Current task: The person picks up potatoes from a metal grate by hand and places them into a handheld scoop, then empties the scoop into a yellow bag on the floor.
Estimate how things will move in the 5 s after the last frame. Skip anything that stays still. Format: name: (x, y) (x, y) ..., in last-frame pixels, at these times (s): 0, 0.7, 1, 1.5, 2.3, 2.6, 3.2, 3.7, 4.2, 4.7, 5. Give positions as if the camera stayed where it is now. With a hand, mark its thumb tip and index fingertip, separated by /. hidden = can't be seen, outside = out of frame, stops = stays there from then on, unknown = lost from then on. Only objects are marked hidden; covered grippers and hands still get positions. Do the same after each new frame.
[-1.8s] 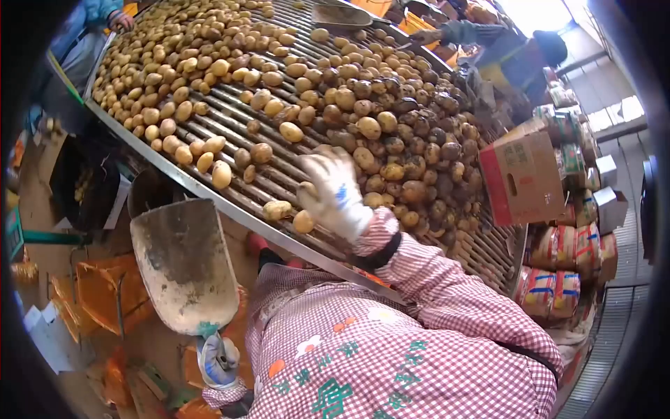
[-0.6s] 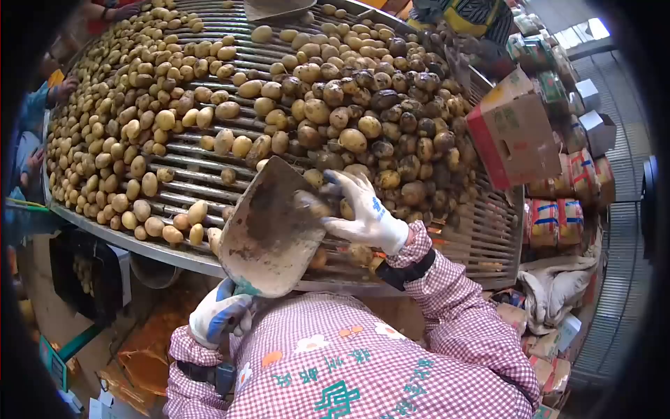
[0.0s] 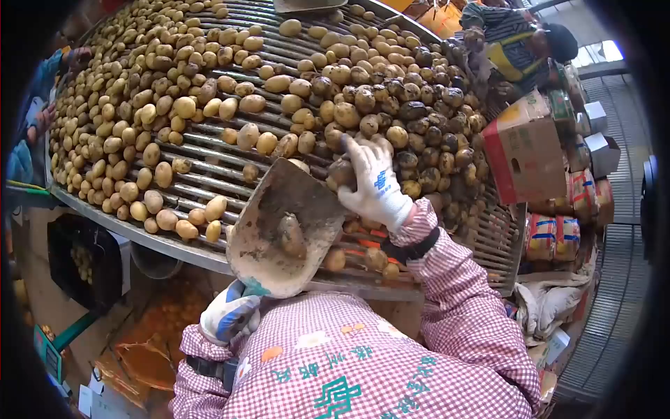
metal scoop: (285, 228) (240, 229) (250, 219) (327, 211) (391, 231) (385, 237) (393, 241) (396, 241) (382, 243) (331, 256) (253, 260)
long dark brown potato: (292, 237) (242, 251) (250, 241) (320, 233) (385, 250) (379, 260) (390, 263) (393, 264) (380, 265) (337, 278) (268, 277)
muddy oval potato: (341, 173) (230, 222) (243, 209) (318, 200) (386, 224) (378, 232) (387, 238) (390, 239) (374, 241) (320, 257) (245, 266)
oblong yellow potato: (278, 84) (296, 103) (291, 152) (353, 218) (415, 240) (408, 244) (417, 250) (423, 252) (407, 250) (358, 263) (265, 272)
round brown potato: hidden hidden hidden (473, 160) (442, 205) (359, 247) (372, 251) (374, 252) (357, 258) (306, 280) (242, 285)
dark rotten potato: hidden hidden hidden hidden (502, 197) (487, 192) (495, 215) (468, 233) (486, 235) (435, 242) (323, 262)
left hand: (255, 298)/(262, 289) (214, 304)/(222, 290) (219, 295)/(226, 277) (277, 274)/(285, 264) (360, 289)/(361, 278) (360, 295)/(357, 284) (370, 302)/(369, 291) (373, 303)/(374, 292) (361, 308)/(359, 297) (326, 325)/(324, 311) (272, 318)/(272, 304)
right hand: (344, 186)/(348, 134) (292, 163)/(273, 132) (292, 176)/(292, 125) (463, 168)/(483, 143) (441, 213)/(457, 174) (475, 194)/(493, 177) (476, 221)/(498, 195) (441, 242)/(467, 205) (486, 238)/(476, 218) (443, 247)/(430, 212) (335, 264)/(323, 218)

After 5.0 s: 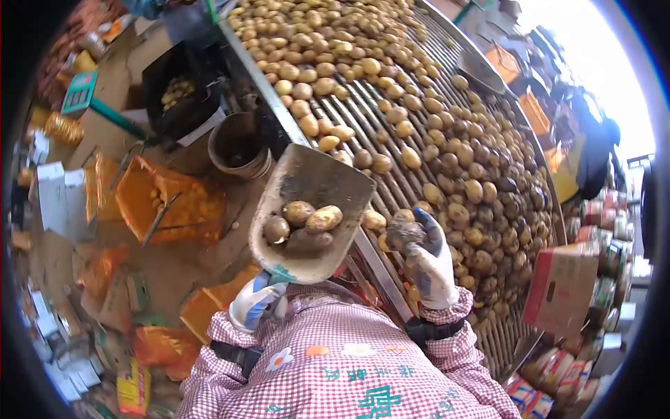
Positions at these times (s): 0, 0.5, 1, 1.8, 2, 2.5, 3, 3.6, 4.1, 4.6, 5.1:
metal scoop: (311, 214) (203, 253) (162, 267) (189, 365) (141, 369) (423, 312) (462, 324) (464, 328) (459, 334) (456, 344) (460, 344)
long dark brown potato: (309, 243) (214, 269) (174, 275) hidden hidden hidden hidden hidden hidden hidden hidden
muddy oval potato: (298, 213) (195, 256) (158, 271) hidden hidden hidden hidden hidden hidden hidden hidden
oblong yellow potato: (325, 219) (211, 248) (164, 258) hidden hidden hidden hidden hidden hidden hidden hidden
round brown potato: (276, 229) (192, 276) (161, 288) hidden hidden hidden hidden hidden hidden hidden hidden
dark rotten potato: (404, 236) (207, 145) hidden hidden hidden hidden hidden hidden hidden hidden hidden
left hand: (277, 286)/(285, 278) (213, 310)/(221, 305) (182, 307)/(187, 294) (199, 363)/(176, 353) (182, 414)/(174, 411) (383, 398)/(373, 368) (439, 392)/(425, 375) (443, 396)/(429, 378) (434, 401)/(420, 387) (432, 409)/(415, 392) (433, 404)/(421, 389)
right hand: (411, 248)/(414, 211) (231, 154)/(242, 114) (330, 206)/(332, 171) (309, 225)/(313, 196) (335, 302)/(353, 256) (516, 336)/(531, 322) (520, 324)/(536, 311) (502, 322)/(525, 303) (504, 331)/(528, 309) (498, 313)/(504, 290) (492, 363)/(514, 335)

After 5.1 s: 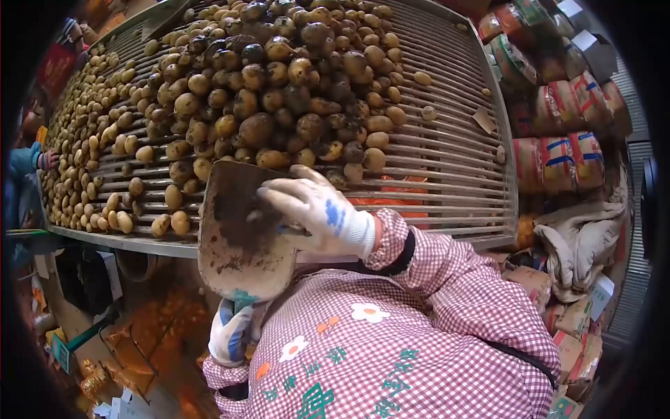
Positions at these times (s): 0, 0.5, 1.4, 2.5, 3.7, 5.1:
metal scoop: (249, 230) (255, 232) (268, 223) (270, 214) (273, 210) (313, 204)
small dark potato: (258, 218) (263, 244) (255, 252) hidden hidden hidden
small gray muddy potato: hidden hidden (273, 235) (258, 233) (257, 226) (302, 227)
muddy brown potato: hidden hidden (355, 151) (274, 211) (276, 209) (314, 201)
left hand: (244, 308)/(247, 292) (246, 311)/(251, 298) (256, 304)/(259, 289) (260, 291)/(265, 281) (251, 285)/(259, 272) (314, 283)/(312, 273)
right hand: (288, 228)/(264, 191) (337, 187)/(316, 168) (343, 167)/(363, 123) (311, 152)/(323, 106) (336, 133)/(342, 96) (347, 132)/(356, 102)

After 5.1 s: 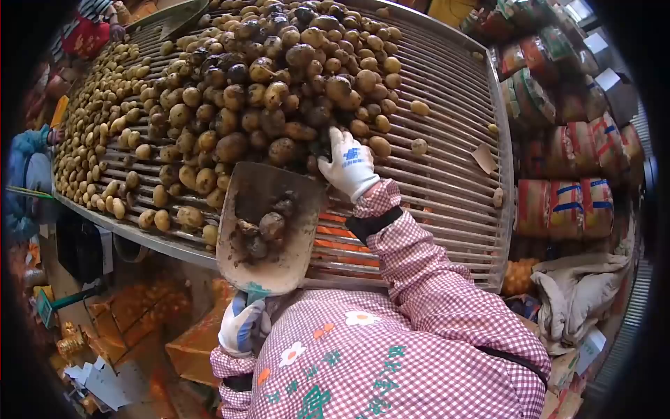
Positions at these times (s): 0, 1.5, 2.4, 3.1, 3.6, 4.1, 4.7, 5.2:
metal scoop: (270, 227) (272, 226) (231, 245) (238, 246) (239, 243) (230, 239) (219, 233) (220, 231)
small gray muddy potato: (256, 247) (259, 245) (228, 266) (232, 266) (228, 262) (218, 258) (204, 250) (206, 246)
muddy brown potato: (272, 225) (275, 224) (237, 242) (241, 244) (240, 242) (231, 240) (219, 234) (221, 233)
rotten potato scrap: (247, 227) (250, 225) (223, 227) (231, 228) (233, 226) (227, 223) (217, 217) (222, 216)
dark muddy clump: hidden (342, 153) (243, 217) (250, 221) (252, 219) (245, 220) (235, 215) hidden
mottled reddish-brown potato: (284, 152) (284, 152) (284, 152) (284, 152) (284, 152) (281, 151) (297, 142) (256, 180)
left hand: (255, 302)/(260, 292) (255, 301)/(264, 291) (234, 321)/(236, 302) (238, 320)/(239, 303) (229, 315)/(236, 306) (211, 310)/(219, 301) (193, 300)/(203, 290) (189, 294)/(202, 286)
right hand: (320, 160)/(336, 129) (333, 155)/(342, 150) (308, 175)/(312, 145) (294, 177)/(312, 150) (294, 174)/(312, 152) (278, 174)/(277, 135) (289, 145)/(305, 126) (255, 186)/(258, 173)

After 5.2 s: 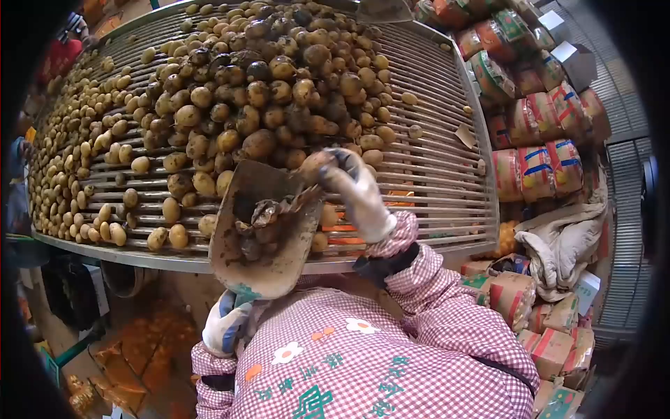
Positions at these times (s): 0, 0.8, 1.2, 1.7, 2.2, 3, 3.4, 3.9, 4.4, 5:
metal scoop: (265, 229) (225, 253) (214, 280) (166, 347) (155, 346) (84, 305) (80, 309) (127, 262) (141, 273) (189, 219)
small gray muddy potato: (251, 248) (221, 274) (216, 302) (178, 357) (167, 358) hidden hidden hidden hidden hidden
muddy brown potato: (267, 230) (232, 252) (215, 278) (167, 345) (157, 345) hidden hidden hidden hidden hidden
rotten potato scrap: (265, 213) (222, 236) (200, 267) (154, 341) (145, 341) hidden hidden hidden hidden hidden
mottled reddish-brown potato: (318, 167) (261, 193) (265, 192) (158, 341) hidden hidden hidden hidden hidden hidden
left hand: (245, 304)/(252, 293) (231, 329)/(238, 311) (240, 350)/(241, 330) (214, 382)/(215, 365) (195, 382)/(199, 369) (110, 317)/(98, 321) (101, 328)/(102, 325) (150, 336)/(144, 315) (183, 332)/(179, 319) (219, 301)/(207, 284)
right hand: (328, 170)/(319, 159) (284, 194)/(261, 178) (289, 188)/(262, 192) (151, 358)/(143, 339) (159, 310)/(135, 298) (208, 268)/(181, 233) (200, 278)/(186, 237) (213, 236)/(200, 204) (331, 144)/(332, 122) (359, 125)/(359, 104)

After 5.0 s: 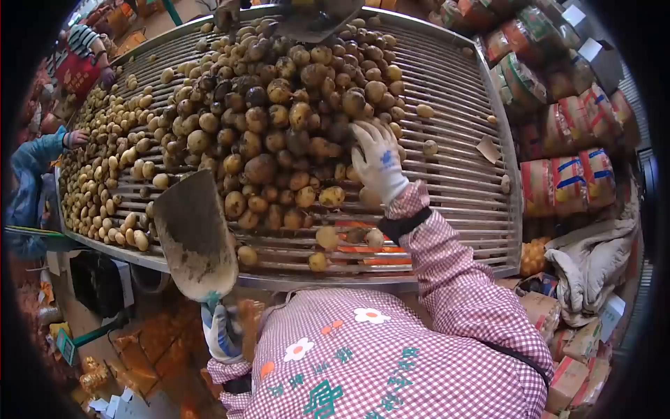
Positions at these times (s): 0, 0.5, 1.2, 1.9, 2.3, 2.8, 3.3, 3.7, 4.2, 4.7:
metal scoop: (196, 236) (237, 247) (234, 238) (256, 239) (282, 246) (294, 239) (300, 237) (301, 236) (301, 236) (293, 239)
blemished yellow potato: hidden hidden (298, 114) (292, 207) (282, 260) (301, 257) (304, 253) (306, 253) (306, 254) (298, 260)
dark gray-brown potato: hidden hidden hidden (310, 148) (319, 151) (274, 256) (279, 267) (283, 266) (284, 268) (275, 275)
small round gray potato: hidden hidden hidden hidden hidden (336, 135) (291, 243) (292, 242) (291, 244) (282, 250)
small yellow-brown potato: hidden hidden hidden hidden hidden hidden (335, 161) (338, 143) (297, 221) (281, 226)
round tan potato: hidden hidden hidden hidden hidden hidden (353, 102) (353, 102) (352, 106) (305, 233)
left hand: (216, 309)/(210, 292) (238, 316)/(238, 303) (220, 305)/(221, 288) (226, 309)/(231, 286) (252, 312)/(257, 292) (267, 302)/(273, 286) (272, 298)/(278, 286) (271, 295)/(279, 287) (275, 290)/(286, 292) (273, 295)/(279, 302)
right hand: (355, 148)/(354, 125) (326, 182)/(322, 164) (291, 125)/(311, 101) (307, 212)/(305, 192) (323, 165)/(324, 138) (331, 148)/(336, 118) (332, 168)/(336, 143) (332, 155)/(340, 131) (349, 119)/(355, 89) (334, 173)/(331, 152)

